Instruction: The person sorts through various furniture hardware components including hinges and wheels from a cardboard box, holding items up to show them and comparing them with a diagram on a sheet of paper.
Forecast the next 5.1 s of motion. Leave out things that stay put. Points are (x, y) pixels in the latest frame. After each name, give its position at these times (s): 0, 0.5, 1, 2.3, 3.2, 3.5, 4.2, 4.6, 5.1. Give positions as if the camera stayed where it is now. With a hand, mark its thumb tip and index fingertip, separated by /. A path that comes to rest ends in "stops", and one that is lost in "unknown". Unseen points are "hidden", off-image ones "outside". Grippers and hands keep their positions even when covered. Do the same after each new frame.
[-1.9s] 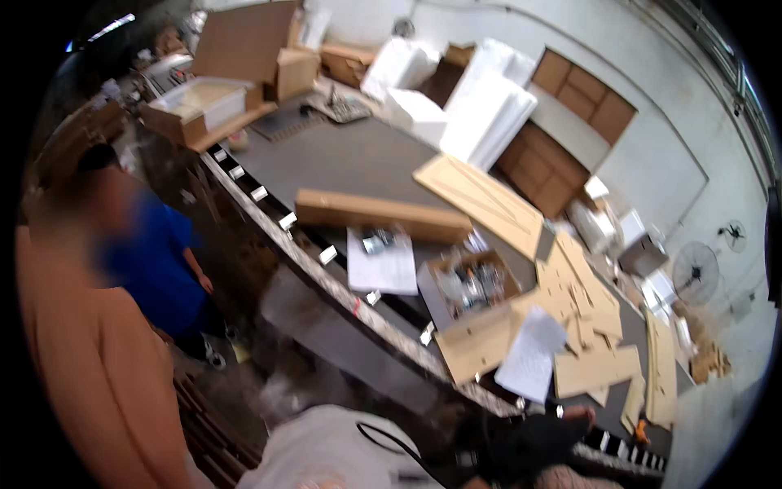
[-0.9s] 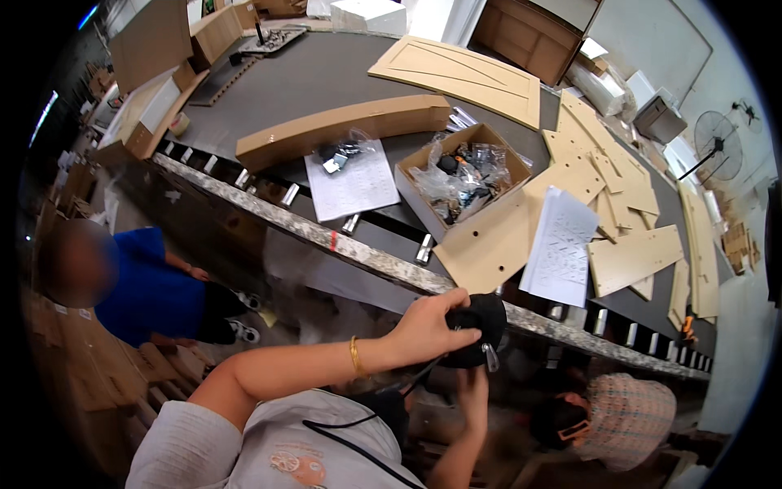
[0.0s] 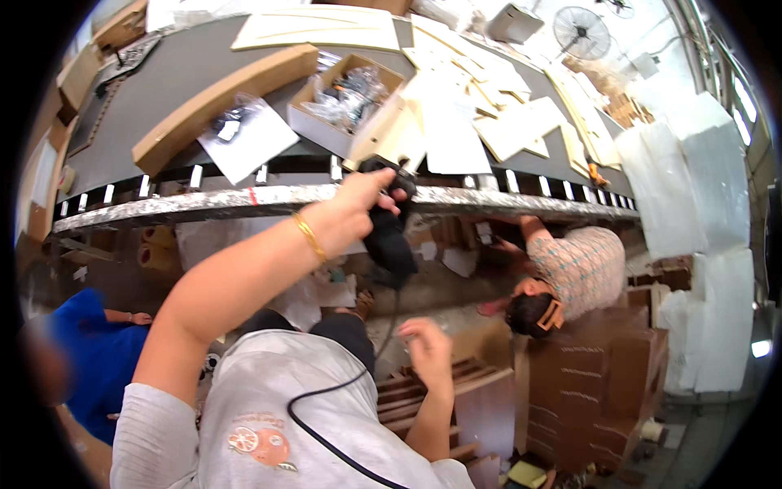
black waist pouch: (386, 208) (349, 219) (374, 261) (371, 262) hidden hidden hidden hidden hidden
left hand: (390, 171)/(393, 180) (364, 196)/(358, 198) (371, 264)/(386, 247) (227, 382)/(226, 384) (284, 355)/(289, 353) (276, 370)/(285, 366) (264, 463)/(281, 458) (204, 388)/(227, 386) (262, 328)/(252, 327)
right hand: (401, 347)/(393, 343) (419, 312)/(425, 287) (399, 254)/(376, 233) (447, 224)/(442, 256) (526, 238)/(556, 247) (566, 250)/(586, 264) (395, 239)/(405, 231) (349, 271)/(351, 250) (420, 209)/(428, 206)

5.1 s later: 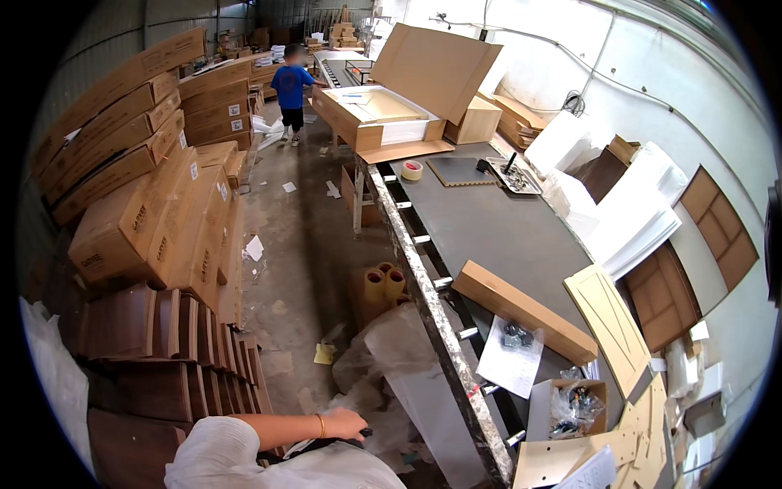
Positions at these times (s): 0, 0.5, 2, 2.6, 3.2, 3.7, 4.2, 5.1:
left hand: (363, 441)/(359, 430) (349, 360)/(350, 371) (468, 482)/outside outside/(471, 485) (538, 423)/(537, 423) (547, 401)/(544, 400) (532, 406)/(542, 404) (525, 412)/(525, 408)
right hand: outside outside outside/(468, 487) outside/(493, 485) unknown

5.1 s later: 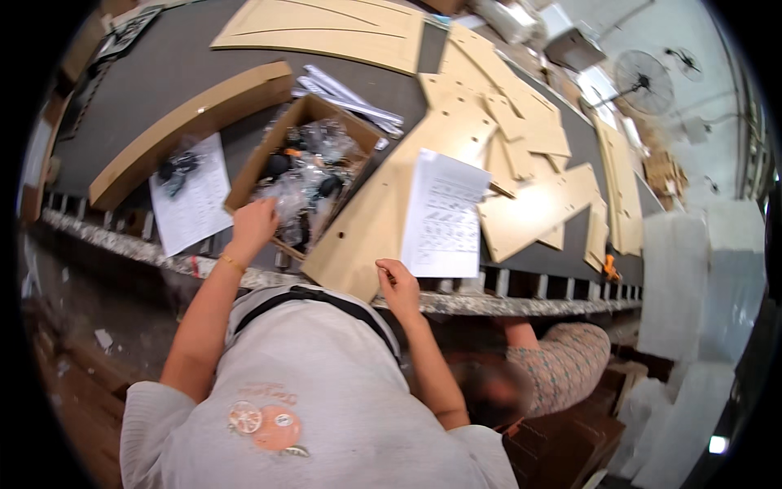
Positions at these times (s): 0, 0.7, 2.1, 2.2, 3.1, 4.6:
clear zip bag: (288, 196) (282, 200) (279, 180) (281, 182) (277, 221) (273, 219)
left hand: (271, 212)/(267, 207) (270, 195)/(266, 195) (249, 205)/(243, 196) (243, 198)/(242, 192) (258, 250)/(254, 256) (229, 221)/(232, 225)
right hand: (383, 270)/(382, 263) (296, 185)/(293, 170) (327, 177)/(328, 177) (327, 178)/(328, 178) (285, 240)/(298, 238) (310, 218)/(310, 219)

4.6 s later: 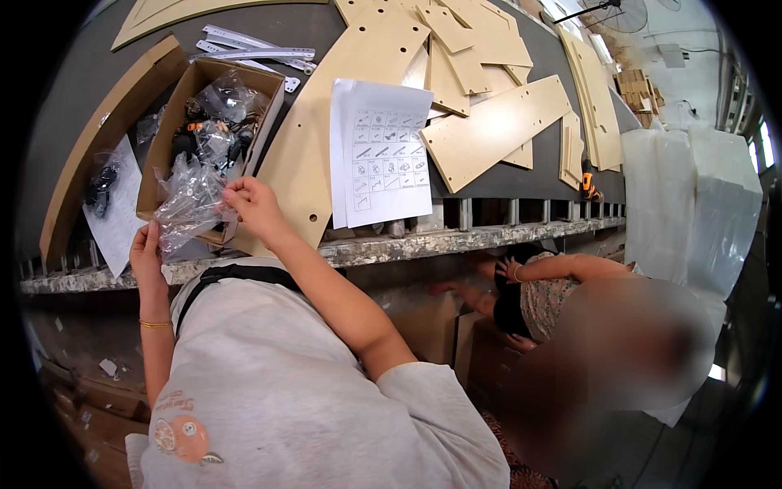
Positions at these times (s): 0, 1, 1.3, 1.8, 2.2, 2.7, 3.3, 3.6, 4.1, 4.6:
clear zip bag: (189, 205) (188, 208) (187, 206) (186, 206) (190, 206) (192, 202) (191, 204) (188, 219) (167, 244) (167, 240)
black caster wheel: hidden hidden hidden hidden hidden hidden hidden hidden (241, 153) (248, 113)
left hand: (152, 222)/(158, 224) (209, 245)/(174, 202) (208, 244)/(179, 208) (208, 241)/(175, 207) (205, 244)/(180, 206) (205, 245)/(187, 203) (209, 243)/(186, 205) (199, 243)/(176, 214) (186, 241)/(152, 226) (183, 239)/(151, 222)
right hand: (225, 193)/(226, 193) (202, 227)/(203, 223) (203, 225)/(206, 221) (204, 216)/(207, 215) (202, 218)/(204, 212) (199, 211)/(200, 207) (197, 233)/(194, 226) (198, 233)/(194, 233) (268, 135)/(269, 125) (253, 124)/(258, 105)

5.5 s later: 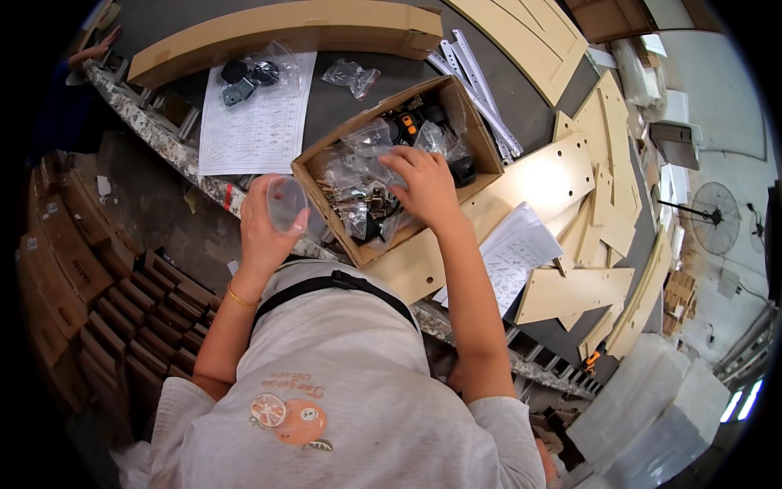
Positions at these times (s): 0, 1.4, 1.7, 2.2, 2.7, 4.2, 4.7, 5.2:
clear zip bag: (286, 205) (349, 211) (362, 226) (336, 223) (348, 209) hidden (388, 210) (401, 203)
metal cabinet hinge: (354, 202) (408, 217) (365, 224) (332, 225) (341, 214) hidden hidden hidden
left hand: (300, 213)/(279, 176) (343, 218)/(339, 183) (363, 236)/(361, 206) (355, 237)/(335, 194) (359, 223)/(340, 180) (444, 219)/(453, 179) (389, 196)/(400, 176) (397, 186)/(398, 180)
right hand: (394, 180)/(392, 169) (437, 226)/(450, 211) (358, 241)/(366, 225) (412, 110)/(425, 102) (458, 176)/(459, 178) (430, 202)/(435, 205) (404, 195)/(405, 193) (395, 220)/(402, 190)

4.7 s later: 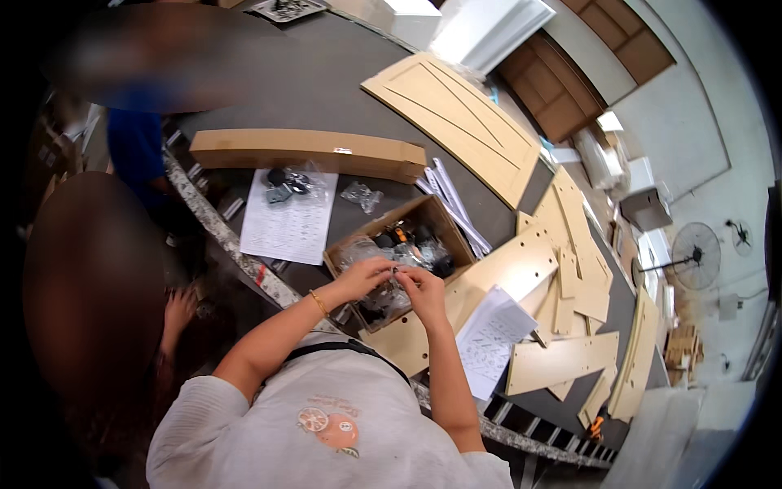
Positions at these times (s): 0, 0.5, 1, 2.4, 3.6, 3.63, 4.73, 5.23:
clear zip bag: (389, 289) (398, 283) (405, 274) (380, 285) (378, 332) (376, 334) (427, 348) (438, 366)
metal cabinet hinge: hidden hidden hidden hidden hidden hidden (414, 352) (422, 372)
metal cabinet hinge: hidden hidden hidden hidden hidden hidden (426, 345) (433, 363)
left hand: (389, 278)/(396, 264) (394, 271)/(395, 268) (396, 292)/(403, 273) (348, 266)/(364, 260) (379, 313)/(381, 310) (378, 315)/(380, 313) (409, 320)/(411, 316) (411, 343)/(417, 335)
right hand: (400, 275)/(401, 274) (394, 295)/(399, 271) (404, 284)/(420, 270) (413, 301)/(419, 297) (393, 327)/(402, 328) (393, 330)/(402, 330) (478, 355)/(469, 345) (493, 374)/(482, 360)

